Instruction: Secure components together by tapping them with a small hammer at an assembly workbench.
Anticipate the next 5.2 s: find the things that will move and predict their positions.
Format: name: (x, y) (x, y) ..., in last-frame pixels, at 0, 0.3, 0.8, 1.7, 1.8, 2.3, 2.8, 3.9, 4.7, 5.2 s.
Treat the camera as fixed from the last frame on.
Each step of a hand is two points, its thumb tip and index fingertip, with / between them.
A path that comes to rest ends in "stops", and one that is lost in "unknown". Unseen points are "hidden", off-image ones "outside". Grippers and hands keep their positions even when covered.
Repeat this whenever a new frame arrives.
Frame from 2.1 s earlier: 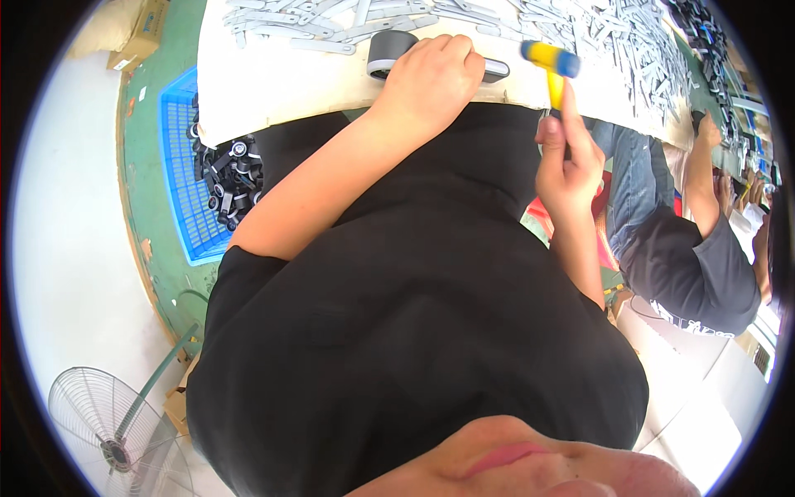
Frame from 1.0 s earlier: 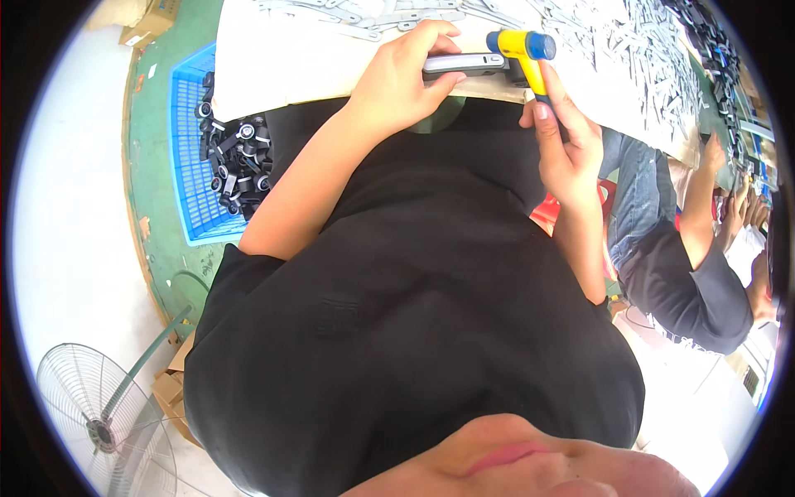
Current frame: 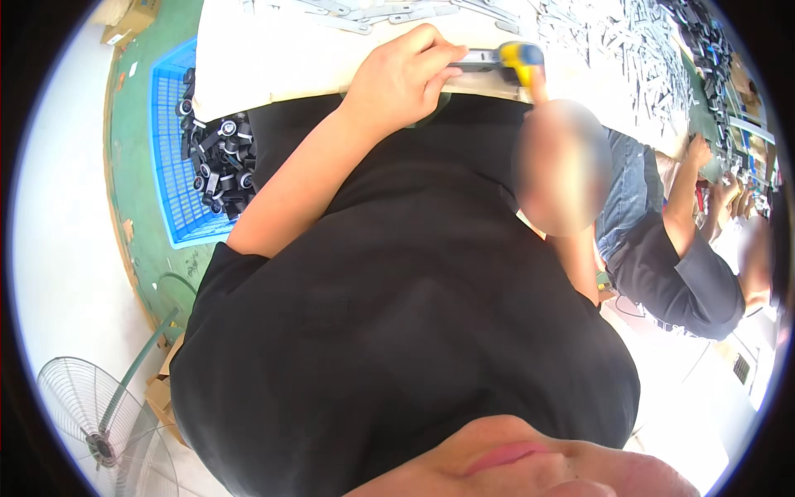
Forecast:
yellow and blue mallet: (527, 77) (528, 79) (608, 90) (607, 83) (651, 114) (534, 77) (535, 92) (602, 108) (621, 129) (528, 79)
black handheld fan body: (475, 62) (479, 62) (486, 59) (486, 61) (486, 61) (479, 64) (493, 63) (498, 70) (499, 66) (482, 61)
right hand: (536, 113)/(537, 70) (532, 114)/(534, 75) (576, 114)/(596, 84) (586, 113)/(609, 81) (612, 125)/(634, 100) (539, 105)/(546, 65) (538, 137)/(543, 104) (569, 147)/(600, 115) (591, 163)/(620, 129) (549, 133)/(558, 90)

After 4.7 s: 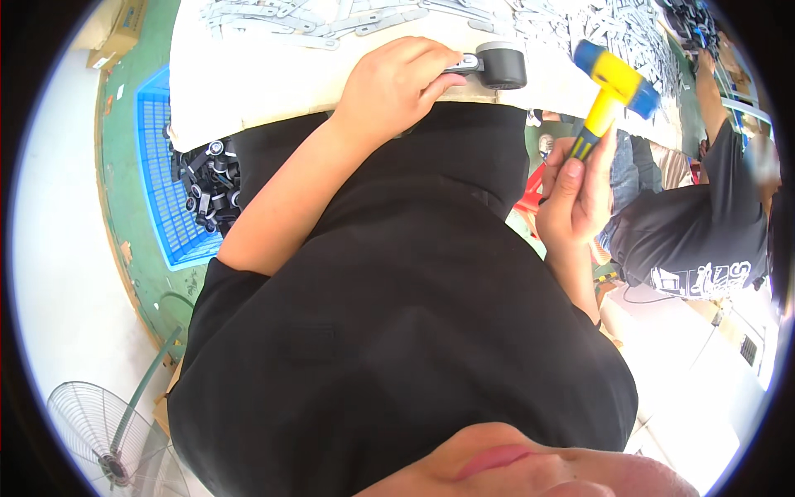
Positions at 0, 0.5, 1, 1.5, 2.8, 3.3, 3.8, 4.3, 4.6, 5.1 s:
yellow and blue mallet: (600, 116) (498, 73) (571, 87) (502, 77) (524, 18) (545, 46) (556, 56) (500, 16) (480, 15) (473, 23)
black handheld fan body: (467, 63) (450, 60) (461, 58) (453, 62) hidden hidden hidden hidden hidden hidden
black handheld fan body: hidden hidden hidden hidden (385, 19) (403, 54) (392, 53) (396, 53) (401, 54) (394, 57)
gray cover strip: hidden hidden hidden hidden (502, 19) (516, 58) (449, 71) (424, 43) (426, 45) (433, 45)
left hand: (459, 78)/(451, 59) (447, 73)/(441, 59) (455, 73)/(447, 58) (444, 73)/(440, 50) (413, 35)/outside (405, 64)/(400, 28) (425, 91)/(434, 62) (411, 59)/(397, 31) (409, 60)/(391, 49) (434, 63)/(424, 44)
right hand: (572, 155)/(599, 116) (527, 128)/(529, 82) (543, 128)/(563, 89) (517, 134)/(514, 83) (514, 33)/(523, 35) (519, 54)/(519, 62) (492, 57)/(483, 58) (465, 38)/(464, 40) (456, 36)/(458, 34) (450, 40)/(450, 41)

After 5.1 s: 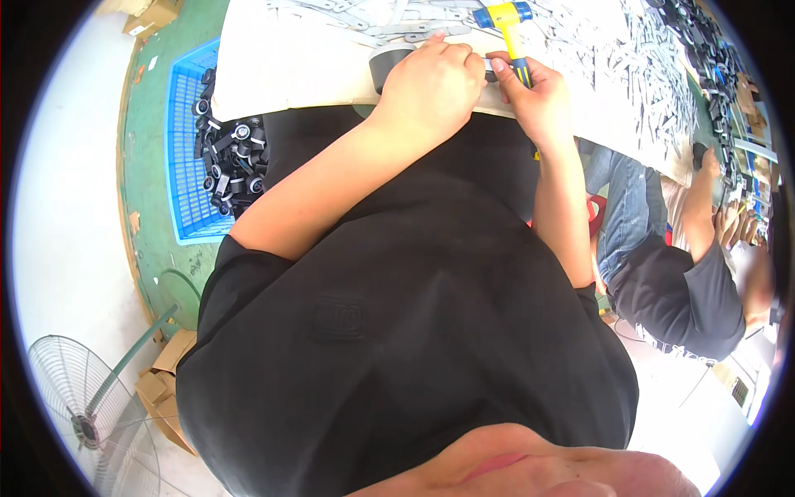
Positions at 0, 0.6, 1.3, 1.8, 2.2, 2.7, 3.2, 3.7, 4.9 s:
yellow and blue mallet: (513, 48) (584, 92) (569, 92) (556, 94) (574, 108) (559, 91) (498, 80) (565, 87) (541, 88)
black handheld fan body: (437, 70) (441, 69) (441, 69) (439, 69) (492, 86) (484, 69) stops
gray cover strip: (475, 63) (483, 64) (484, 66) (483, 64) (485, 103) (463, 65) (457, 66) (473, 67) (473, 65)
left hand: (475, 81)/(468, 62) (463, 78)/(462, 74) (464, 77)/(462, 75) (465, 75)/(464, 64) (475, 113)/(494, 109) (464, 81)/(459, 35) (469, 79)/(464, 35) (458, 80)/(466, 69) (461, 77)/(465, 65)
right hand: (490, 61)/(490, 62) (572, 118)/(586, 79) (547, 116)/(564, 80) (543, 124)/(559, 87) (560, 134)/(582, 100) (554, 126)/(570, 76) (523, 118)/(518, 73) (551, 124)/(572, 84) (543, 125)/(548, 80)

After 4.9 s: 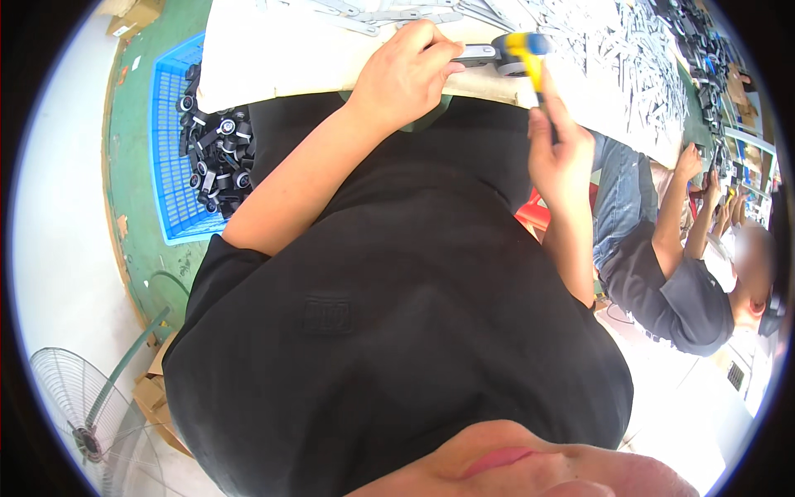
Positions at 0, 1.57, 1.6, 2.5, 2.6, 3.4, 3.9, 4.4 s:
yellow and blue mallet: (535, 75) (580, 66) (582, 69) (553, 25) outside outside (553, 44) (546, 46)
black handheld fan body: hidden hidden hidden hidden hidden hidden (477, 48) (466, 62)
left hand: (455, 63)/(459, 51) outside outside unknown
right hand: (537, 111)/(543, 67) (569, 75)/(559, 55) (571, 78)/(561, 58) (530, 33)/(525, 42) outside outside (527, 57)/(529, 42) (517, 74)/(518, 54)

